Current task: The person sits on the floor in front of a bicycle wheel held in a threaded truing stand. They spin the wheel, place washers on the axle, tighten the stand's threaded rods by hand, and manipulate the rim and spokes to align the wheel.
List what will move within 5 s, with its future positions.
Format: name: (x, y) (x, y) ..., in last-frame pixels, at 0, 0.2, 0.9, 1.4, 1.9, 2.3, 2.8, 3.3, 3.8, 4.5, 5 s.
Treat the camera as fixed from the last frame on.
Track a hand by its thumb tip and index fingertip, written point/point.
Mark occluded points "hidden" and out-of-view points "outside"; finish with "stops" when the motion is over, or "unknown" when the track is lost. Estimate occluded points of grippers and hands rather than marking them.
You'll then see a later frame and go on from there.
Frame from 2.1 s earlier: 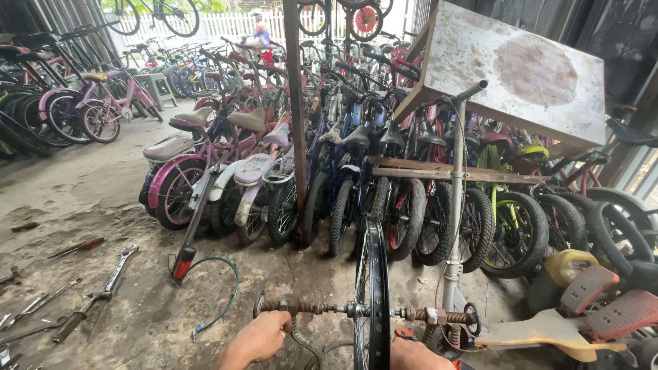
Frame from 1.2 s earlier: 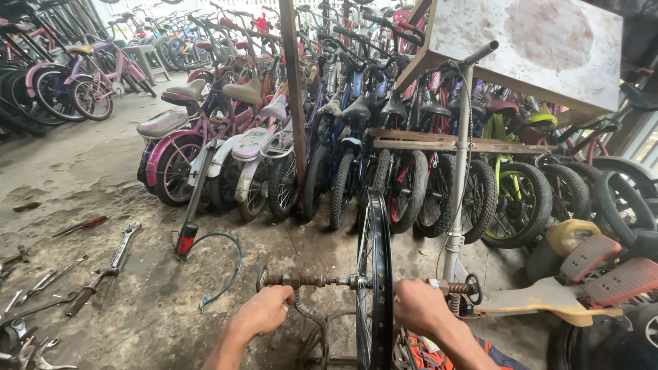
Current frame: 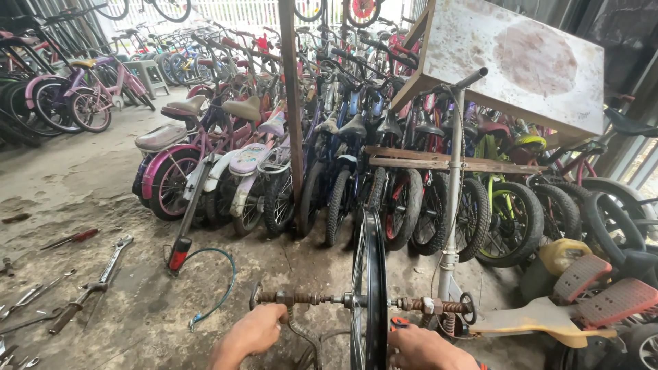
left hand: (272, 325)/(283, 321) (272, 325)/(282, 321) (271, 324)/(284, 319) (270, 328)/(283, 322) (275, 322)/(283, 318) (350, 319)/(346, 338) (373, 344)/(357, 363) outside (353, 316)/(346, 342) (348, 349)/(332, 348) (360, 365)/(344, 357)
right hand: (398, 361)/(392, 345) (392, 367)/(387, 351) (390, 361)/(388, 353) (381, 323)/(367, 307) (384, 343)/(379, 344) (384, 304)/(364, 318) (377, 349)/(373, 309) (385, 301)/(372, 301) (369, 365)/(355, 339) (375, 334)/(371, 315) (378, 324)/(373, 320)

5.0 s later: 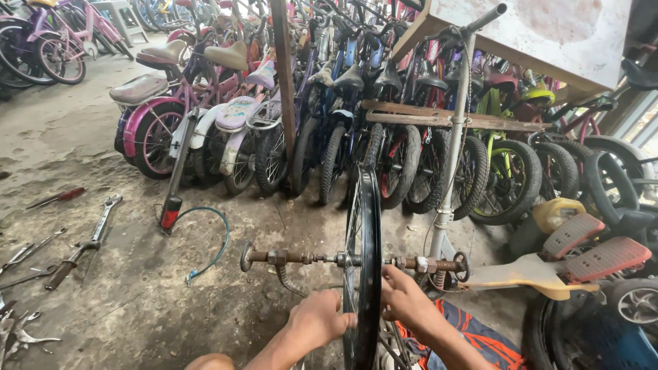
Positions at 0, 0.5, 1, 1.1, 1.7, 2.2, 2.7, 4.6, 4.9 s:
left hand: (358, 321)/(342, 313) (360, 301)/(342, 308) (345, 301)/(328, 307) (348, 288)/(329, 303) (352, 298)/(336, 305) (333, 343)/(321, 326) (321, 332)/(324, 321) unknown
right hand: (377, 283)/(371, 279) (358, 314)/(374, 286) (358, 309)/(369, 282) (356, 325)/(372, 292) (368, 317)/(372, 281) (377, 306)/(382, 293) (374, 317)/(388, 314) (378, 314)/(386, 304) (386, 303)/(391, 288)

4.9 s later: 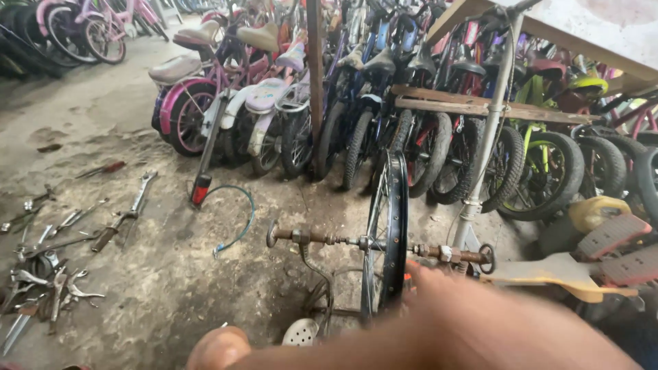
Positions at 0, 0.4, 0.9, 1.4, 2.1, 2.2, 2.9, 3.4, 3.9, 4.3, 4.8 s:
rusty threaded rod with handwheel: (305, 236) (305, 236) (305, 236) (305, 236) (302, 248) (300, 248) (304, 250) (300, 253) (303, 252) stops
rusty threaded rod with handwheel: (453, 254) (453, 254) (442, 258) (446, 254) (446, 258) (444, 257) stops
left hand: (388, 220)/(400, 240) (264, 286)/(262, 287) (277, 318)/(277, 326) (282, 207)/(280, 234) (272, 233)/(278, 250) (272, 234)/(277, 250) (268, 224)/(273, 238) (277, 225)/(279, 236) (279, 226)/(279, 245) (275, 222)/(278, 230) (277, 227)/(279, 236)
right hand: (400, 293)/(406, 277) (477, 250)/(494, 237) (469, 241)/(478, 238) (478, 229)/(470, 242) (477, 233)/(472, 251) (476, 233)/(472, 253) (474, 230)/(472, 249) (468, 231)/(466, 250) (472, 230)/(472, 248) (473, 228)/(472, 248) (468, 229)/(467, 243)

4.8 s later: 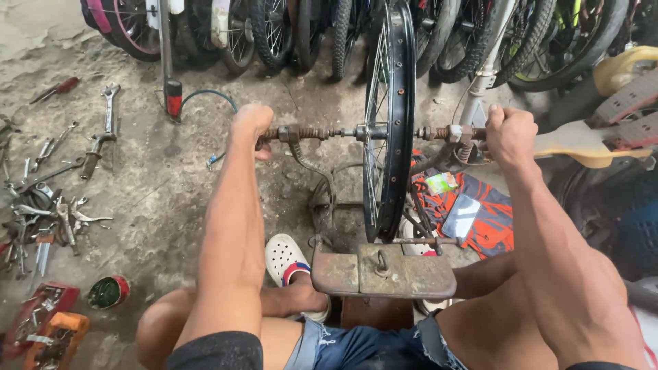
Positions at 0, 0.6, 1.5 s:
left hand: (261, 114)/(266, 126) (264, 105)/(267, 126) (260, 127)/(267, 139)

